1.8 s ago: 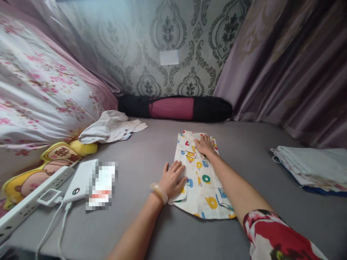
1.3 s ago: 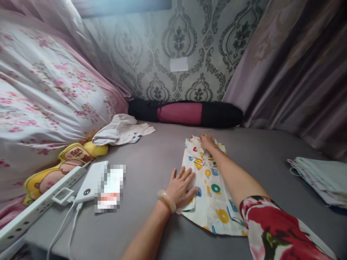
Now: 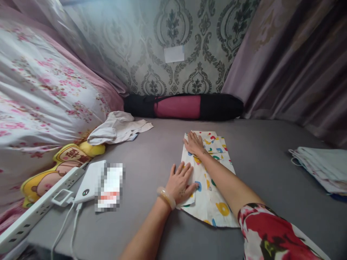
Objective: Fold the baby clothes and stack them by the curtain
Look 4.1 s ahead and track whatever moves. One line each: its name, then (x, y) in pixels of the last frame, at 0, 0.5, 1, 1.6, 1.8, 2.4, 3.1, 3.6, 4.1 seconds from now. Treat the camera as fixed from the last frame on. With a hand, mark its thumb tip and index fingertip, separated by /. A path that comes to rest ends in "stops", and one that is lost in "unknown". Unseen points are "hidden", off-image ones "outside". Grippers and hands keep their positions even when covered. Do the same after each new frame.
left hand: (198, 184)/(194, 168) (199, 185)/(194, 168) (199, 185)/(194, 168) (198, 187)/(193, 169) (198, 191)/(193, 171) (200, 198)/(199, 184) (194, 185)/(193, 178) (183, 181)/(178, 179) (193, 194)/(187, 197)
right hand: (184, 139)/(188, 134) (189, 140)/(191, 135) (194, 144)/(196, 138) (195, 157)/(196, 146) (207, 165)/(205, 151) (217, 190)/(216, 172) (229, 189)/(220, 179) (237, 186)/(244, 198) (254, 227)/(234, 203)

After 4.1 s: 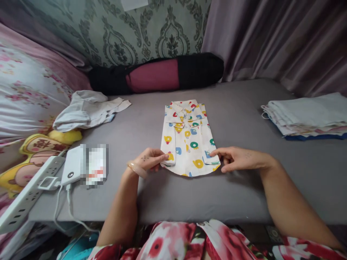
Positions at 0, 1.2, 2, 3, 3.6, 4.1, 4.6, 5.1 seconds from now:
white baby shirt with colorful letters: (189, 139) (187, 129) stops
left hand: (171, 156)/(168, 161) (167, 142)/(165, 147) (162, 146)/(159, 150) (187, 152)/(185, 139) (183, 148)/(181, 136) (181, 148)/(179, 136) (177, 145)/(172, 135) (185, 152)/(186, 140)
right hand: (221, 170)/(209, 157) (212, 146)/(219, 151) (214, 145)/(218, 150) (187, 158)/(182, 143) (192, 153)/(187, 141) (194, 153)/(188, 141) (203, 146)/(199, 135) (191, 155)/(183, 144)

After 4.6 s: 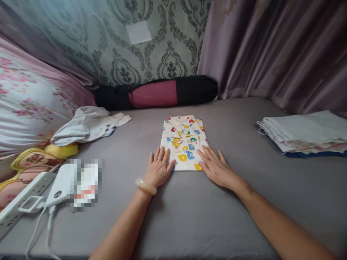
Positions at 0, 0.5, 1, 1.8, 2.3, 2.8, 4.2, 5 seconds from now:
white baby shirt with colorful letters: (185, 143) (185, 143) (185, 143) (185, 143) (185, 143) (185, 143) (187, 151) (185, 156)
left hand: (174, 161)/(169, 150) (182, 169)/(184, 156) (184, 172)/(184, 156) (182, 170)/(180, 173) (183, 173)/(184, 163) (181, 168)/(182, 165) (161, 168)/(161, 170) (164, 152)/(164, 153)
right hand: (201, 163)/(197, 151) (188, 173)/(181, 160) (189, 172)/(182, 159) (186, 180)/(178, 167) (189, 171)/(183, 159) (190, 171)/(185, 159) (215, 174)/(208, 172) (205, 152)/(205, 154)

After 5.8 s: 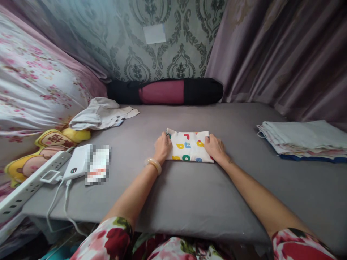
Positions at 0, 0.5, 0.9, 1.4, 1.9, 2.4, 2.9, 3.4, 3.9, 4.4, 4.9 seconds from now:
left hand: (168, 136)/(168, 138) (168, 137)/(167, 138) (168, 137)/(166, 138) (168, 138)/(168, 138) (168, 139)/(167, 138) (185, 142)/(183, 135) (185, 142)/(184, 137) (184, 142)/(184, 137) (184, 143)/(181, 136) (183, 141)/(176, 134) (182, 141)/(175, 135)
right hand: (207, 138)/(208, 141) (207, 139)/(208, 141) (207, 139)/(209, 137) (209, 141)/(205, 137) (208, 140)/(206, 139) (188, 142)/(187, 135) (188, 142)/(186, 136) (187, 143)/(185, 136) (187, 145)/(186, 137) (189, 143)/(192, 135) (191, 142)/(195, 135)

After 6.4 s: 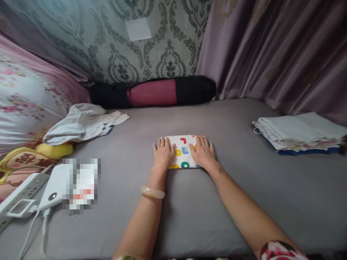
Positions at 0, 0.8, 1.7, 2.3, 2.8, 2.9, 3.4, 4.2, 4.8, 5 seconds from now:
left hand: (173, 145)/(168, 139) (144, 139)/(145, 136) (142, 138)/(142, 135) (140, 138)/(140, 136) (137, 138)/(136, 135) (136, 138)/(136, 135) (135, 137)/(136, 135) (161, 139)/(161, 138) (172, 146)/(175, 139) (173, 147)/(174, 140)
right hand: (191, 145)/(197, 137) (181, 146)/(187, 137) (171, 147)/(177, 138) (162, 150)/(168, 140) (156, 149)/(160, 139) (156, 149)/(160, 139) (151, 158)/(156, 146) (163, 150)/(167, 140) (177, 148)/(177, 139) (177, 149)/(177, 140)

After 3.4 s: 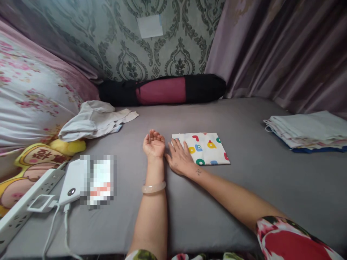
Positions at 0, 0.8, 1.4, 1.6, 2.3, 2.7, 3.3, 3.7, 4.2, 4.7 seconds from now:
white baby shirt with colorful letters: (198, 149) (198, 149) (198, 149) (198, 149) (198, 149) (198, 149) (198, 149) (198, 149) (199, 149) (206, 145)
left hand: (149, 134)/(151, 133) (175, 137)/(174, 135) (185, 144)/(187, 137) (186, 145)/(186, 138) (190, 145)/(186, 138) (190, 145)/(186, 138) (190, 144)/(186, 137) (181, 136)/(183, 135) (181, 136)/(183, 134) (183, 126)/(187, 124)
right hand: (166, 155)/(169, 144) (177, 148)/(179, 138) (191, 146)/(189, 137) (191, 147)/(188, 138) (197, 144)/(199, 136) (198, 143)/(202, 135) (205, 140)/(207, 134) (207, 135)/(203, 135) (207, 134)/(204, 135) (215, 126)/(210, 124)

